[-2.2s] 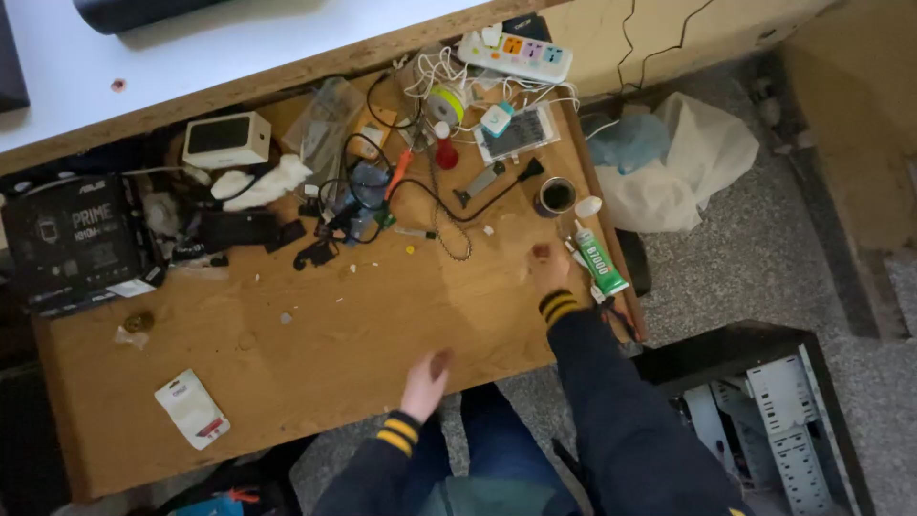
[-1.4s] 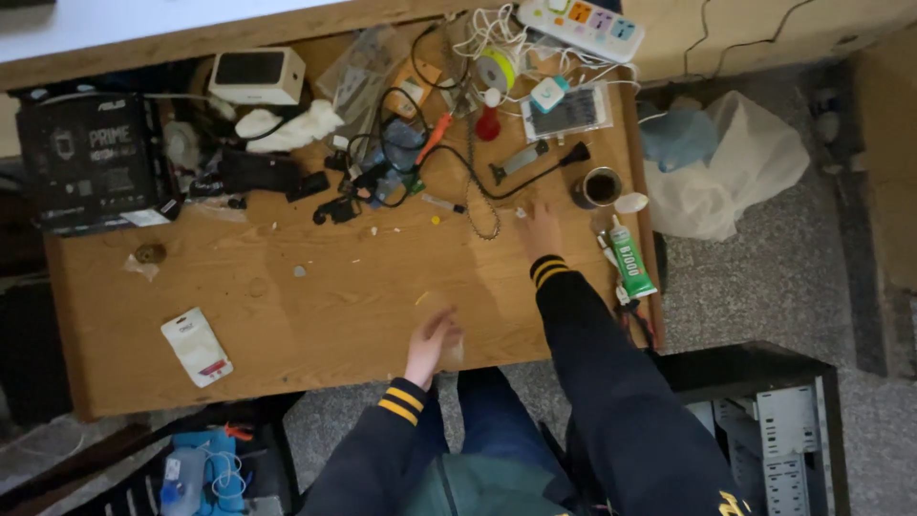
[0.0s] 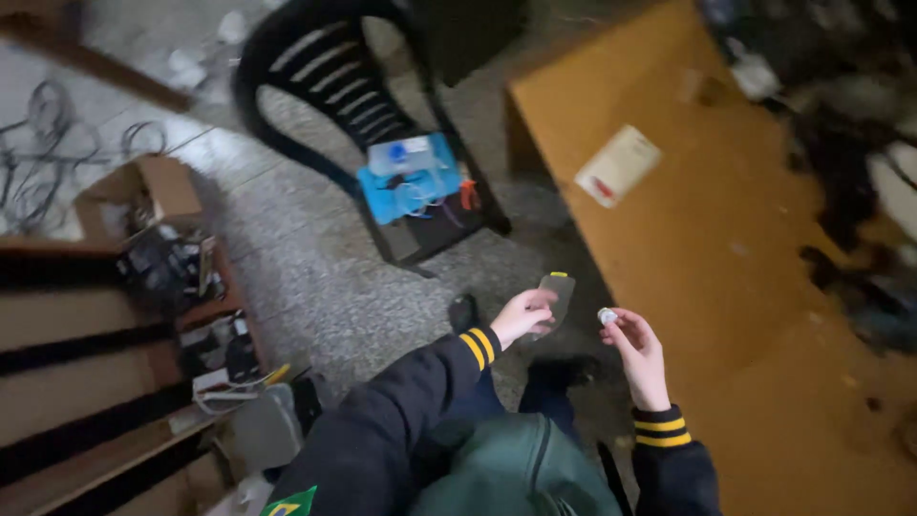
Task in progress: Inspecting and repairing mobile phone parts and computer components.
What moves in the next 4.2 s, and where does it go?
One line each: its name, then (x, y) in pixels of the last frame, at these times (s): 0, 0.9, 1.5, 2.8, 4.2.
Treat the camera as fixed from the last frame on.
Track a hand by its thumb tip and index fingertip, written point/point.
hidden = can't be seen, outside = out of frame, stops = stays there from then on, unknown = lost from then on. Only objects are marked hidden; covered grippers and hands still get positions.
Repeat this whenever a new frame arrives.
clear glass screen protector: (552, 301) (424, 267) (417, 245) (432, 257) (432, 257)
small clear suction cup: (606, 317) (429, 217) (413, 203) hidden hidden
black phone back cover with magenta rim: (805, 221) (805, 221) (805, 221) (805, 221) (683, 282)
left hand: (549, 314)/(556, 298) (416, 263)/(412, 263) (410, 241)/(403, 241) (572, 316)/(578, 310) (663, 269)/(658, 297)
right hand: (611, 324)/(612, 308) (431, 220)/(436, 217) (425, 211)/(422, 202) (725, 327)/(736, 320) (697, 307)/(704, 264)

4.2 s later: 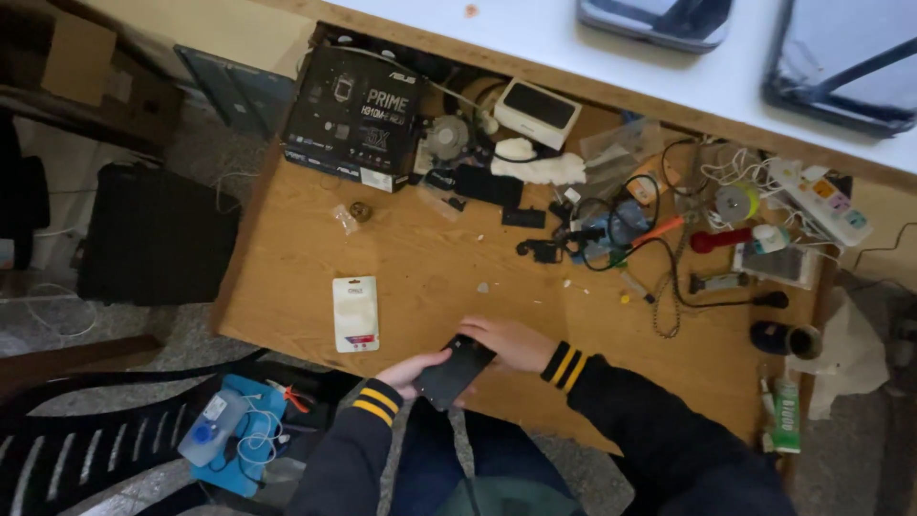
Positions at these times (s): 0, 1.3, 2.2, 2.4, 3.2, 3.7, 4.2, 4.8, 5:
black phone back cover with magenta rim: (453, 371) (386, 336) (432, 393) (428, 401) (436, 391) (442, 382) (442, 357) (442, 362) (443, 369)
opened phone with exposed battery and board: (487, 186) (486, 198) (414, 411) (422, 405) (437, 387) (440, 384) (432, 397) (519, 370) (503, 382)
left hand: (446, 348)/(470, 367) (380, 339)/(393, 327) (404, 343)/(458, 355) (408, 341)/(464, 361) (419, 343)/(458, 356) (419, 344)/(457, 354) (418, 336)/(457, 343) (416, 332)/(464, 350) (423, 338)/(470, 356)
right hand: (491, 367)/(459, 331) (484, 217)/(491, 185) (468, 398)/(421, 362) (456, 394)/(417, 375) (449, 389)/(420, 370) (445, 395)/(416, 373) (475, 390)/(440, 377) (553, 380)/(531, 299) (542, 396)/(515, 308)

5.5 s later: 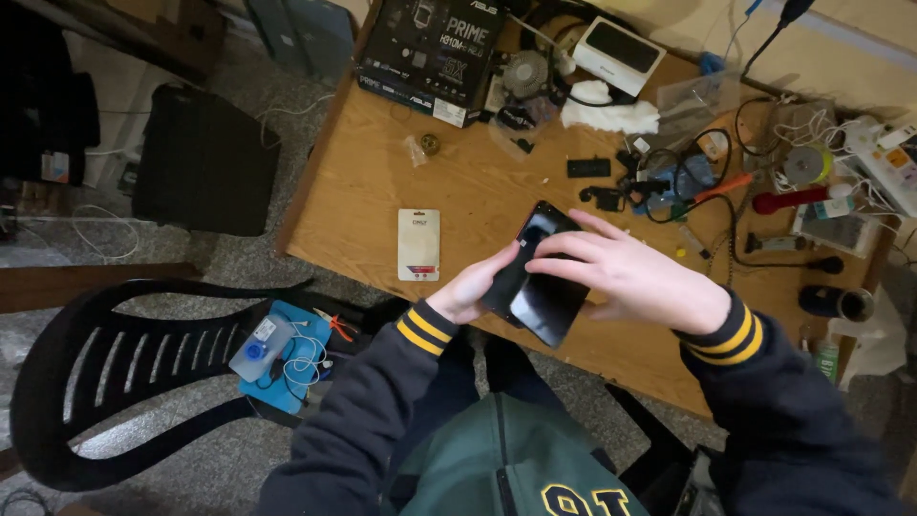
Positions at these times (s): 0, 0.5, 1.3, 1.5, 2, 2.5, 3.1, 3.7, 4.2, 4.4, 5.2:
black phone back cover with magenta rim: (521, 261) (513, 280) (511, 238) (505, 233) (492, 215) (473, 206) (484, 223) (479, 224) (467, 242) (470, 244) (488, 237)
opened phone with exposed battery and board: (552, 287) (535, 280) (585, 250) (562, 255) (533, 253) (505, 245) (495, 219) (483, 221) (468, 239) (470, 241) (490, 233)
flat black phone battery: (589, 168) (589, 168) (589, 168) (589, 168) (589, 168) (589, 168) (589, 168) (589, 168) (587, 153) (585, 154) (614, 155)
left hand: (511, 243)/(540, 251) (503, 239)/(540, 256) (472, 228)/(529, 221) (465, 225)/(532, 213) (459, 217)/(521, 208) (444, 207)/(501, 204) (454, 217)/(504, 205) (448, 210)/(498, 203) (433, 225)/(486, 227) (438, 229)/(480, 226) (457, 219)/(500, 216)
right hand: (586, 317)/(527, 269) (573, 304)/(506, 267) (541, 264)/(614, 230) (524, 268)/(599, 240) (507, 292)/(570, 244) (561, 269)/(546, 249) (528, 260)/(535, 232) (564, 225)/(566, 211) (596, 166)/(595, 147) (589, 168)/(588, 144) (614, 159)/(610, 162)

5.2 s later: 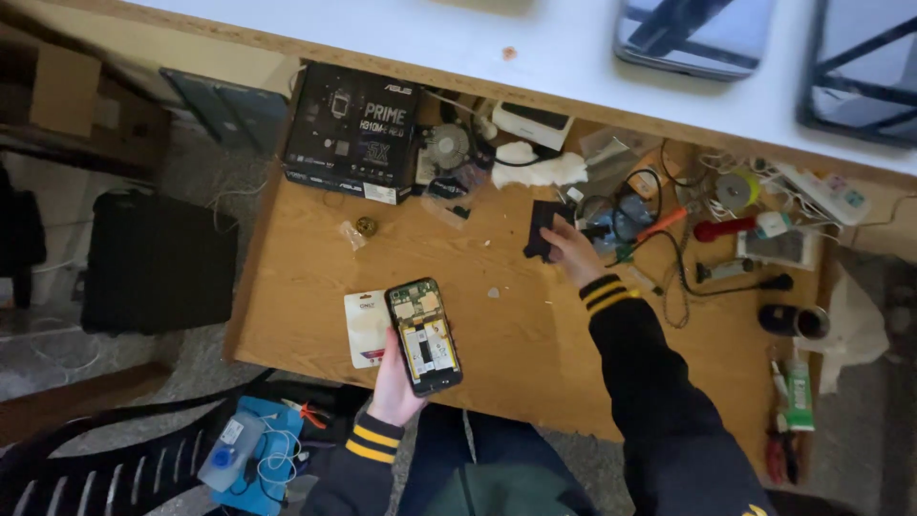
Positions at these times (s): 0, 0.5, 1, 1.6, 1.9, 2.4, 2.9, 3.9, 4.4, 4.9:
black phone back cover with magenta rim: (423, 340) (504, 349) (697, 382) (757, 313) (852, 346) outside outside outside outside outside
opened phone with exposed battery and board: (424, 335) (507, 346) (707, 383) (767, 312) (866, 345) outside outside outside outside outside
flat black phone battery: (543, 226) (671, 319) outside outside outside outside stops
left hand: (388, 328)/(433, 315) (474, 327)/(527, 330) (679, 340)/(740, 362) (741, 281)/(794, 289) (839, 306)/(902, 323) outside outside outside outside outside
right hand: (546, 227)/(545, 228) (672, 328)/(674, 310) outside outside outside outside outside outside outside outside

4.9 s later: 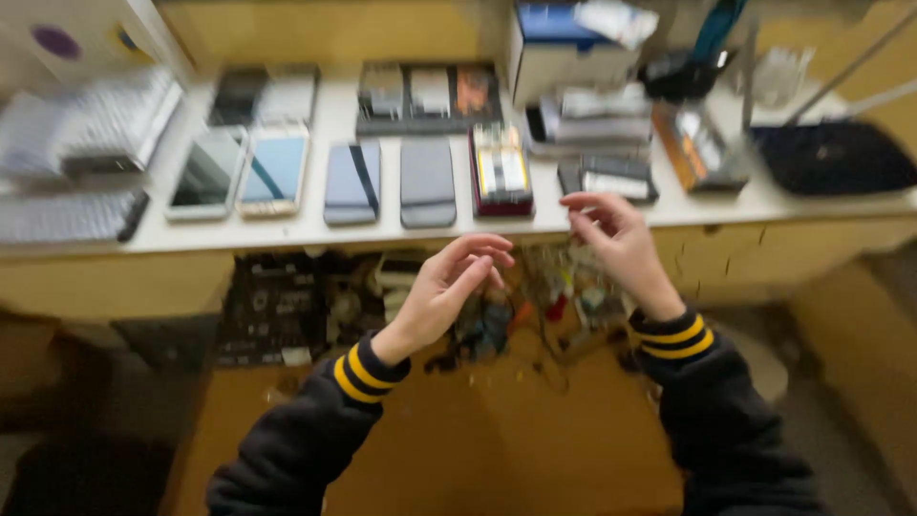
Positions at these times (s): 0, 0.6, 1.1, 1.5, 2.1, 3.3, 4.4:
red bottle with white cap: (556, 307) (556, 307) (556, 307) (536, 296) (586, 368) stops
orange soldering iron with black cord: (518, 309) (518, 309) (518, 309) (518, 309) hidden hidden (418, 366)
left hand: (488, 263)/(506, 249) (409, 404)/(416, 395) (401, 459)/(401, 451) (435, 426)/(436, 417) (502, 333)/(497, 334) (511, 312)/(504, 312) (424, 392)/(428, 394)
right hand: (572, 220)/(564, 205) (532, 371)/(527, 363) (525, 312)/(543, 308) (543, 278)/(547, 275) (588, 358)/(595, 355) (549, 342)/(542, 339) (485, 362)/(476, 347)

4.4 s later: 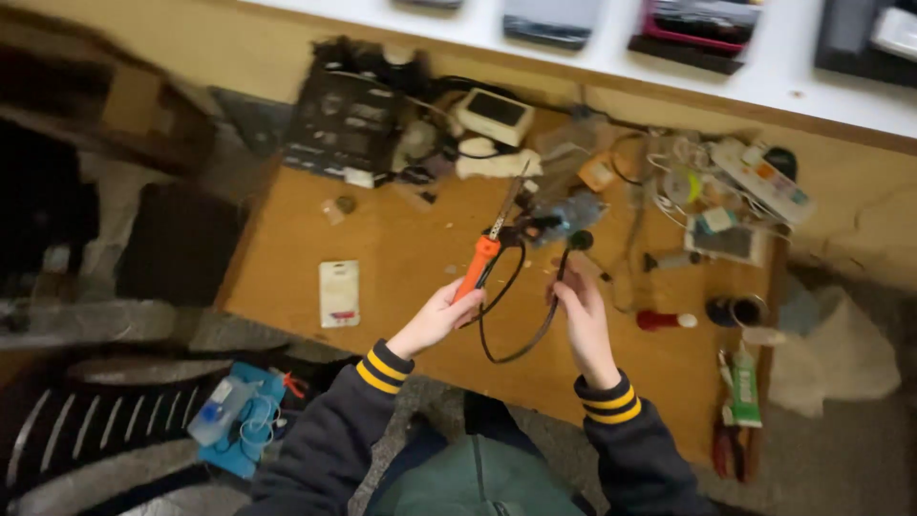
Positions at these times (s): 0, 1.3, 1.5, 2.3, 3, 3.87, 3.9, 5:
orange soldering iron with black cord: (480, 261) outside outside (217, 488) (222, 460) (233, 453) (235, 452) (239, 447)
left hand: (478, 295)/(482, 297) outside outside (254, 473)/(252, 471) (263, 445)/(257, 446) (268, 448)/(271, 444) (267, 451)/(270, 443) (265, 479)/(266, 475)
right hand: (560, 285)/(555, 264) (216, 480)/(213, 467) (211, 499)/(203, 488) (255, 420)/(253, 412) (253, 409)/(250, 403) (241, 437)/(239, 421) (241, 437)/(239, 420) (267, 420)/(262, 412)

